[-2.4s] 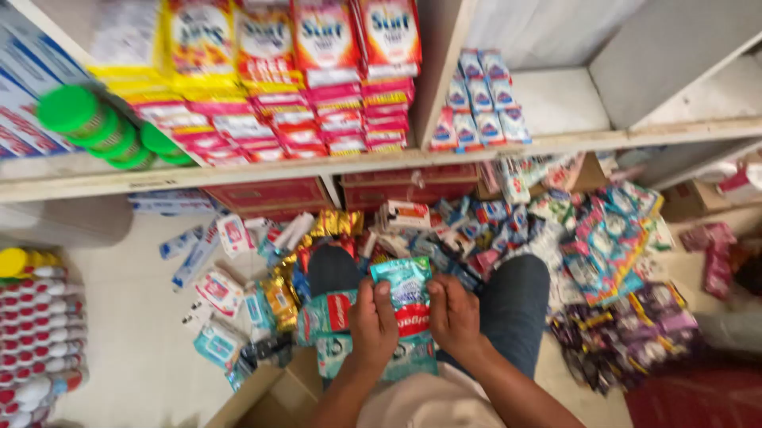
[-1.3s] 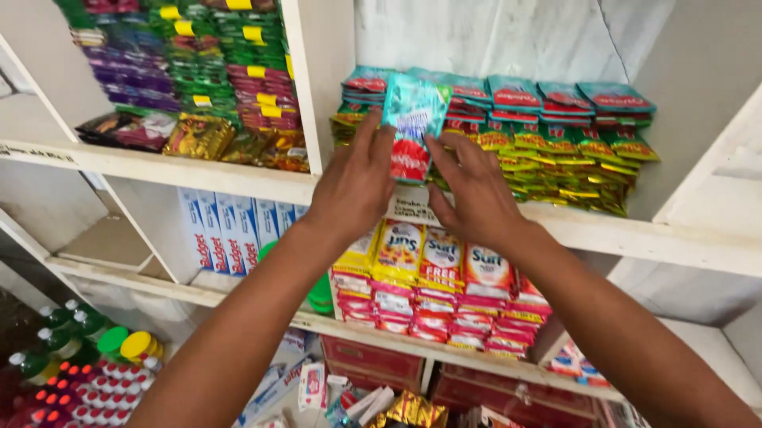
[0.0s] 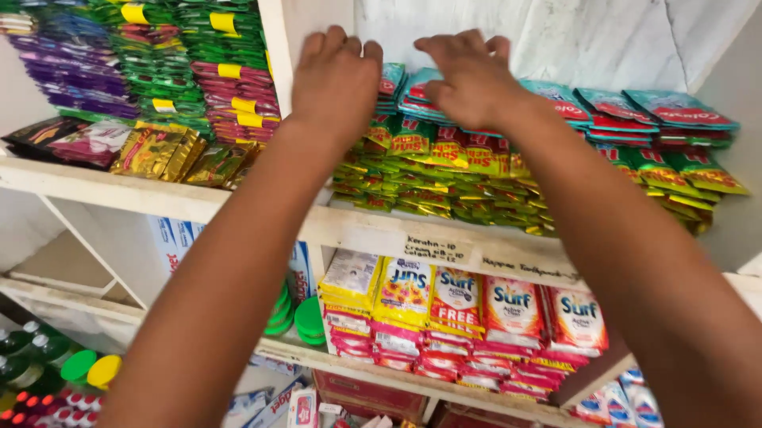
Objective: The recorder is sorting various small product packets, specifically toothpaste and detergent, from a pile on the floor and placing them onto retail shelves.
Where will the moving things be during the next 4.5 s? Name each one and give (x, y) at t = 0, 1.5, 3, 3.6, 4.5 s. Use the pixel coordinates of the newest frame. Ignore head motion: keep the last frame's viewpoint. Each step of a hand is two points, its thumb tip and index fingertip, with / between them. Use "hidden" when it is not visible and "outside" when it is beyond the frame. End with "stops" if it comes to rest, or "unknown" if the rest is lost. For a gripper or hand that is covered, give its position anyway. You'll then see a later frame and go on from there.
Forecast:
left hand: (359, 83)/(358, 68) outside outside outside outside
right hand: (432, 96)/(421, 48) outside outside outside outside

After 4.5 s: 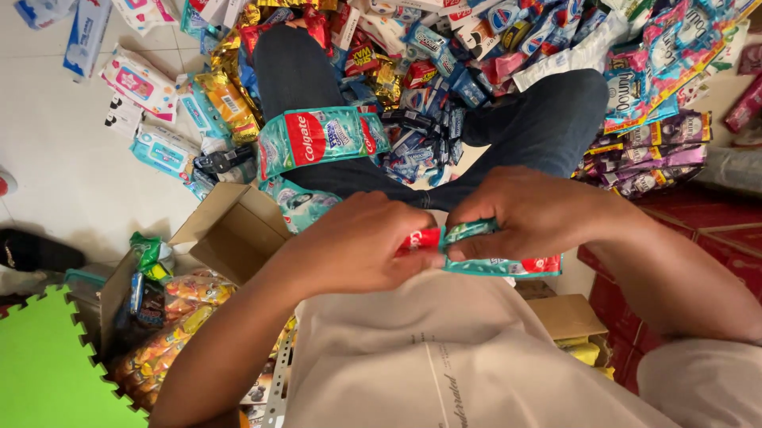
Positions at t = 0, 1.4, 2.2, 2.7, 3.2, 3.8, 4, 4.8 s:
strip of Colgate toothpaste sachets: (300, 155) (304, 151) (304, 150) (308, 152) (304, 149) (296, 138) (299, 135) (302, 133)
teal Colgate toothpaste sachet: (500, 256) (502, 256) (493, 262) (486, 257) (502, 242) (491, 216) (496, 212) (496, 213)
left hand: (440, 266)/(414, 245) (436, 258)/(404, 258) (440, 264)/(434, 261) (437, 257)/(431, 259) (443, 250)/(422, 244) (434, 246)/(429, 239) (449, 250)/(428, 240) (446, 249)/(440, 251)
right hand: (454, 260)/(460, 256) (454, 256)/(470, 250) (458, 259)/(453, 257) (458, 252)/(449, 250) (468, 264)/(445, 245) (460, 247)/(475, 234) (462, 254)/(494, 245) (476, 245)/(499, 254)

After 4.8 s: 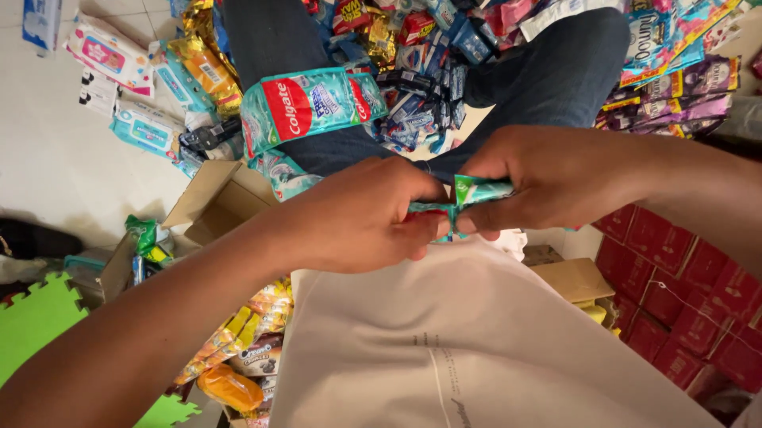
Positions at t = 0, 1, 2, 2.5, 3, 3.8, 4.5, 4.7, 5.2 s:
strip of Colgate toothpaste sachets: (283, 125) (286, 127) (285, 170) (285, 170) hidden hidden hidden hidden hidden
teal Colgate toothpaste sachet: (491, 193) (531, 193) (426, 125) (415, 131) (386, 102) outside hidden hidden hidden
left hand: (438, 234)/(433, 237) (420, 264)/(397, 274) (413, 115)/(407, 96) (389, 117)/(381, 109) (351, 88)/(351, 79) outside unknown
right hand: (472, 228)/(498, 236) (521, 238)/(547, 235) (465, 106)/(463, 114) (459, 103)/(454, 112) (430, 93)/(447, 73) outside unknown

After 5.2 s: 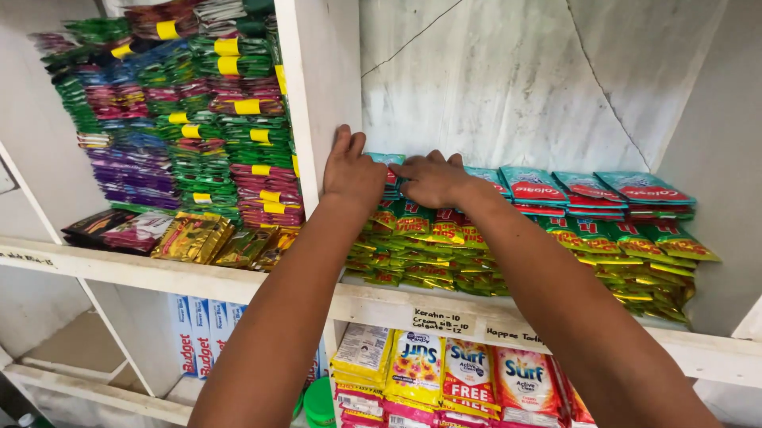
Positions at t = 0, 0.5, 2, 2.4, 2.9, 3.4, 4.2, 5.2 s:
left hand: (373, 178)/(366, 178) (361, 179)/(378, 140) outside outside outside outside outside outside
right hand: (407, 191)/(393, 168) (441, 194)/(421, 152) outside outside outside outside outside outside

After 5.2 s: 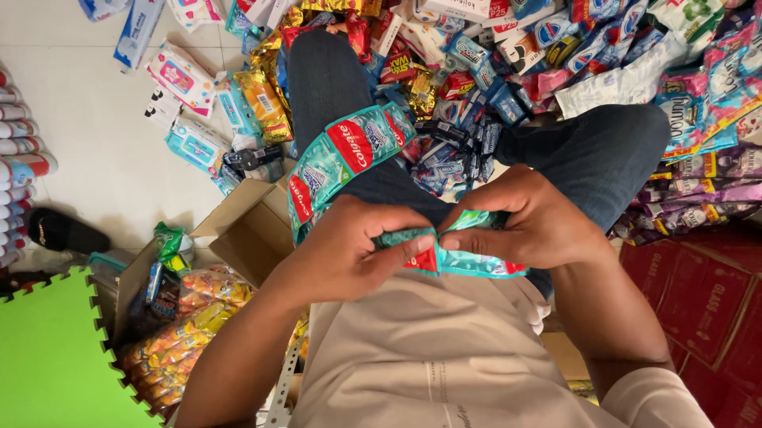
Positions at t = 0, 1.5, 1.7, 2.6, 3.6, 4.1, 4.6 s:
strip of Colgate toothpaste sachets: (319, 172) (324, 171) (327, 168) (363, 226) stops
teal Colgate toothpaste sachet: (479, 250) (492, 246) (513, 240) (467, 213) (462, 218) (440, 214) (394, 129)
left hand: (426, 245)/(429, 241) (426, 273)/(425, 261) (414, 266)/(405, 258) (445, 196)/(433, 195) (423, 192)/(418, 199) (402, 187)/(405, 193) (373, 124)/(358, 112)
right hand: (449, 249)/(448, 242) (468, 271)/(457, 259) (488, 261)/(479, 249) (478, 179)/(477, 184) (485, 189)/(482, 210) (470, 196)/(463, 196) (424, 151)/(421, 135)

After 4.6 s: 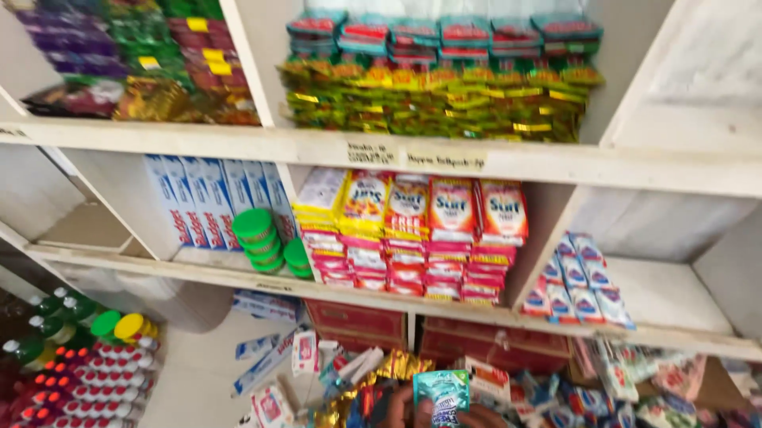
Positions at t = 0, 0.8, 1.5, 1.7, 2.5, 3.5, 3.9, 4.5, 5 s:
teal Colgate toothpaste sachet: (443, 404) (378, 50) (368, 22) (366, 23) (349, 5) hidden hidden hidden hidden
left hand: (426, 398)/(415, 386) (375, 121)/(361, 72) (365, 53)/(356, 34) (363, 56)/(356, 40) (288, 272)/(285, 243) unknown
right hand: outside/(467, 413) (412, 128)/(401, 63) (401, 83)/(388, 21) (400, 83)/(387, 27) (471, 288)/(452, 265) outside outside/(468, 421) outside/(497, 414) outside

